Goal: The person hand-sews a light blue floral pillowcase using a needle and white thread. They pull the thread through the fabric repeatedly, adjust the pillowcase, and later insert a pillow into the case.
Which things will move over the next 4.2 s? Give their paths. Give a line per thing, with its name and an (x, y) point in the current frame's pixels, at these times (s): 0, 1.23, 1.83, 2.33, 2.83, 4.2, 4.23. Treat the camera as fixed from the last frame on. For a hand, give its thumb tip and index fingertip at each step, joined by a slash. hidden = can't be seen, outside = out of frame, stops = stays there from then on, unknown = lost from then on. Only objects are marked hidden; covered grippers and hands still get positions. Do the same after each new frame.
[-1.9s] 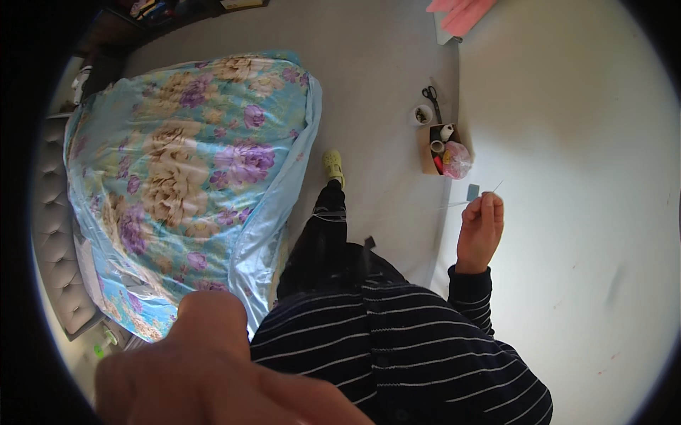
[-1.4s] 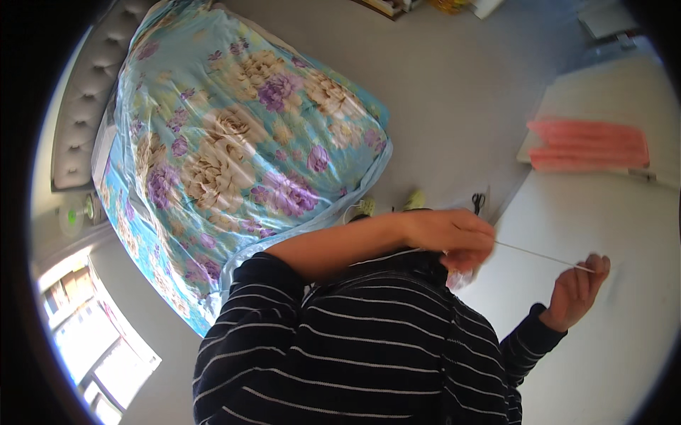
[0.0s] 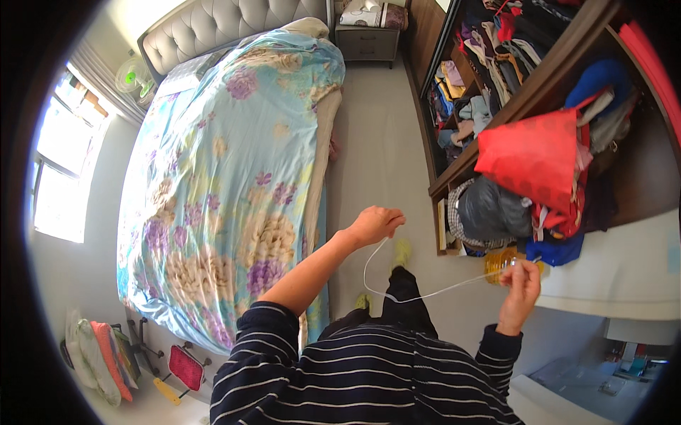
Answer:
needle with white thread: (436, 292) (404, 15) outside outside (368, 27) hidden hidden
light blue floral duvet cover: (229, 191) (229, 191) (229, 191) (229, 191) (229, 191) (274, 60) (274, 59)
left hand: (398, 222)/(395, 225) outside outside outside (349, 42)/(350, 43) (303, 40)/(305, 40) (303, 40)/(305, 40)
right hand: (519, 266)/(516, 264) outside unknown

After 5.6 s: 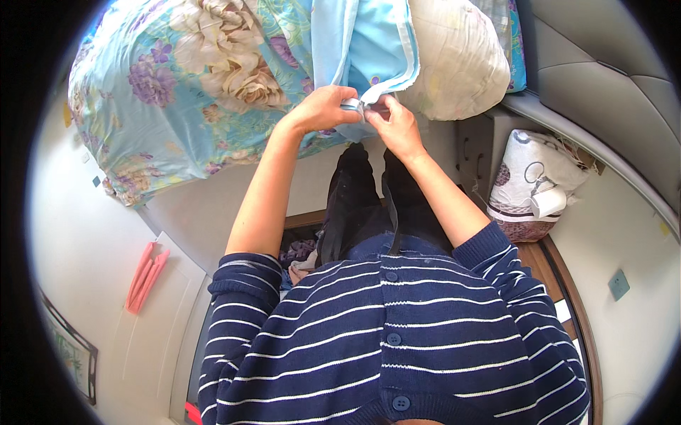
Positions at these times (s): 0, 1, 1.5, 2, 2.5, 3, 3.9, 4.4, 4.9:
light blue floral duvet cover: (234, 80) (236, 89) (241, 93) (243, 89) (221, 28) (220, 32) (232, 71) (232, 94) (174, 127)
left hand: (355, 117)/(353, 104) (374, 138)/(378, 135) (391, 158)/(395, 139) (388, 128)/(382, 127) (352, 51)/(346, 23) (185, 79)/(187, 65) (377, 115)/(376, 115) (329, 91)/(349, 70) (208, 237)/(210, 212)
right hand: (366, 109)/(372, 105) (414, 94)/(405, 95) (410, 104)/(400, 102) (411, 94)/(399, 95) (381, 67)/(404, 59) (364, 73)/(366, 70) (363, 56)/(363, 50) (336, 85)/(336, 70) (292, 152)/(295, 135)

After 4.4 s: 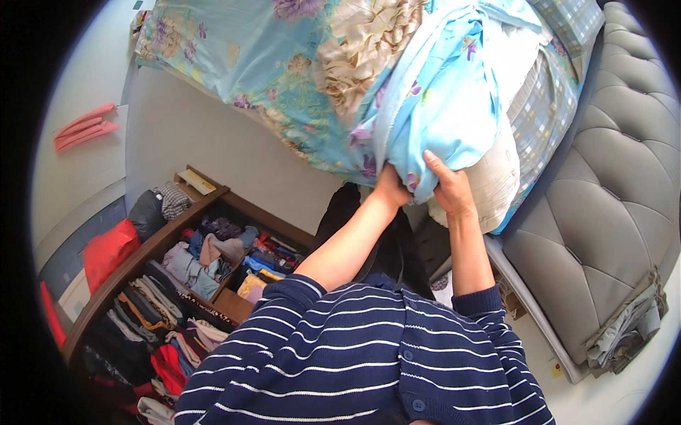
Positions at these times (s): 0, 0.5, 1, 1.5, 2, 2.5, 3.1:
light blue floral duvet cover: (340, 74) (285, 43) (299, 16) (320, 17) (317, 10) (305, 33) (320, 39)
left hand: (398, 144)/(418, 141) (223, 160)/(240, 141) (242, 196)/(248, 174) (266, 151)/(294, 132) (245, 137)/(272, 110) (282, 118)/(303, 100) (310, 111)/(330, 100)
right hand: (429, 154)/(426, 140) (371, 169)/(369, 156) (449, 48)/(456, 35) (494, 56)/(483, 52) (475, 42)/(463, 39) (469, 115)/(457, 113) (451, 104)/(442, 103)

